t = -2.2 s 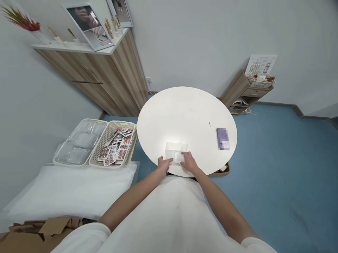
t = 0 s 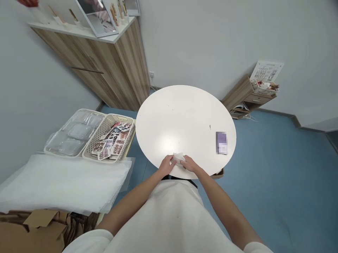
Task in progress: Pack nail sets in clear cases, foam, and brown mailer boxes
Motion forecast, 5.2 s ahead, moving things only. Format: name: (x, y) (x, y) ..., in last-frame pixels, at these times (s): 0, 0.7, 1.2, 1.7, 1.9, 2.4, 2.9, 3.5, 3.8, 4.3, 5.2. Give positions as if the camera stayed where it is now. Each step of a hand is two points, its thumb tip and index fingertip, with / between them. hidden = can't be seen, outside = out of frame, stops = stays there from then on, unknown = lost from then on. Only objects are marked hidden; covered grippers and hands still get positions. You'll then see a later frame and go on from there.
clear nail case wrapped in white foam: (178, 158) (177, 156) (176, 154) (153, 137) (149, 131) stops
brown cardboard mailer box: (32, 232) (32, 232) (32, 232) (32, 232) (32, 232) (32, 232) (32, 232) (32, 232) (32, 232) (26, 249) outside
left hand: (176, 161)/(176, 157) (174, 158)/(169, 155) (172, 160)/(170, 157) (149, 145)/(147, 139) (145, 139)/(143, 133) (146, 141)/(139, 134) (146, 173)/(144, 169) (91, 220)/(89, 210) outside outside outside
right hand: (181, 161)/(181, 163) (181, 168)/(180, 159) (179, 165)/(179, 157) (153, 148)/(156, 139) (147, 142)/(152, 134) (150, 144)/(154, 133) (162, 163)/(161, 155) (119, 191)/(119, 184) (66, 252)/(65, 239) outside/(45, 237) outside/(18, 251)

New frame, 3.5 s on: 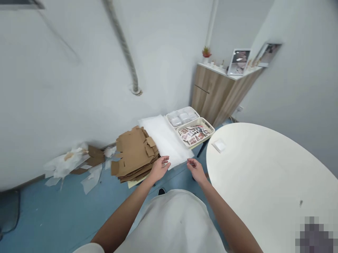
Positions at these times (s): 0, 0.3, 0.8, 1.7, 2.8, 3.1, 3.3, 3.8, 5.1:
brown cardboard mailer box: (134, 149) (134, 149) (133, 150) (131, 147) (202, 158) (237, 170) (246, 182) (242, 189) (241, 183)
left hand: (169, 164)/(169, 158) (137, 166)/(137, 160) (133, 174)/(132, 167) (126, 168)/(131, 165) (179, 164)/(178, 159) (210, 172)/(210, 166) (221, 177)/(222, 171) (226, 174)/(227, 171) (226, 188)/(232, 186)
right hand: (187, 164)/(186, 161) (152, 166)/(153, 160) (142, 161)/(146, 152) (139, 157)/(146, 147) (226, 177)/(234, 164) (268, 207)/(280, 198) (283, 224)/(283, 215) (270, 228)/(261, 223) (272, 191)/(272, 192)

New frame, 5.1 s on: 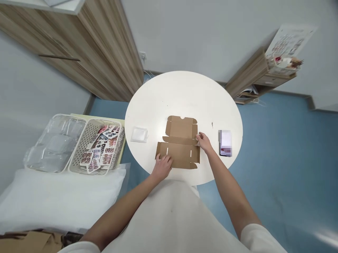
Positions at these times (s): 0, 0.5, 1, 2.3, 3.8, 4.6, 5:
brown cardboard mailer box: (180, 146) (180, 145) (178, 152) (173, 157) (174, 161) (178, 160) (184, 156)
left hand: (170, 168)/(174, 160) (171, 164)/(174, 146) (167, 165)/(174, 147) (163, 168)/(162, 161) (166, 180)/(164, 154) (173, 180)/(163, 157) (174, 167)/(170, 160)
right hand: (197, 136)/(199, 133) (196, 136)/(195, 139) (193, 153)/(196, 143) (177, 177)/(179, 155) (194, 168)/(193, 162) (189, 168)/(192, 163) (193, 174)/(195, 164)

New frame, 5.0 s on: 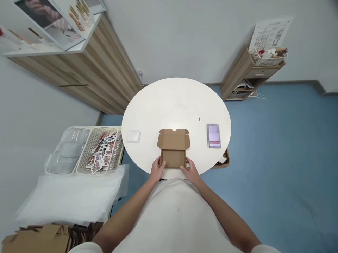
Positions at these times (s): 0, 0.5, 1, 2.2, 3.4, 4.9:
clear nail case wrapped in white foam: (134, 136) (134, 136) (134, 136) (132, 139) (184, 139) (137, 158)
brown cardboard mailer box: (173, 152) (183, 135) (183, 134) (183, 134) (183, 134) (162, 141)
left hand: (164, 162)/(162, 157) (177, 148)/(172, 141) (169, 154)/(163, 147) (132, 143)/(133, 139) (182, 149)/(180, 145) (145, 137)/(154, 138)
right hand: (182, 167)/(186, 158) (190, 155)/(195, 144) (190, 158)/(197, 151) (137, 147)/(141, 140) (184, 149)/(185, 142) (178, 140)/(174, 136)

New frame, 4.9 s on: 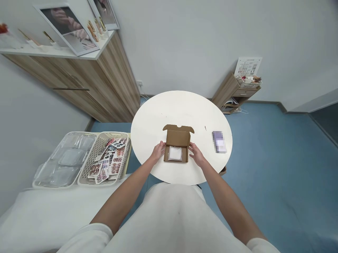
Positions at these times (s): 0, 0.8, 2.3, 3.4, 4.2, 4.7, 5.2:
brown cardboard mailer box: (177, 146) (176, 156) (174, 164) (177, 161) (176, 163) (180, 166) (182, 166)
left hand: (162, 141)/(167, 144) (162, 148)/(166, 149) (167, 179)/(165, 160) (165, 162)/(167, 155) (167, 161)/(165, 157) (169, 170)/(168, 160) (175, 174)/(170, 163)
right hand: (194, 144)/(188, 141) (200, 151)/(188, 148) unknown

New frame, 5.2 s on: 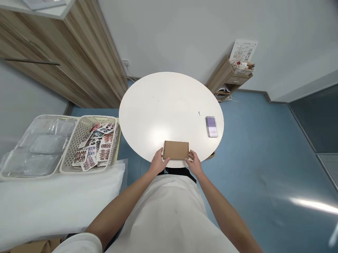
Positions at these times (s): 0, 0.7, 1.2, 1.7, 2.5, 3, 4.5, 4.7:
brown cardboard mailer box: (176, 150) (182, 148) (230, 149) (240, 144) (227, 135) hidden hidden hidden
left hand: (168, 158)/(163, 147) (176, 149)/(172, 140) (227, 154)/(218, 141) (239, 149)/(230, 140) (210, 156)/(206, 152) (166, 171)/(162, 166) (77, 162)/(77, 158) (83, 160)/(82, 158)
right hand: (187, 159)/(190, 150) (192, 151)/(192, 143) (234, 152)/(234, 148) unknown

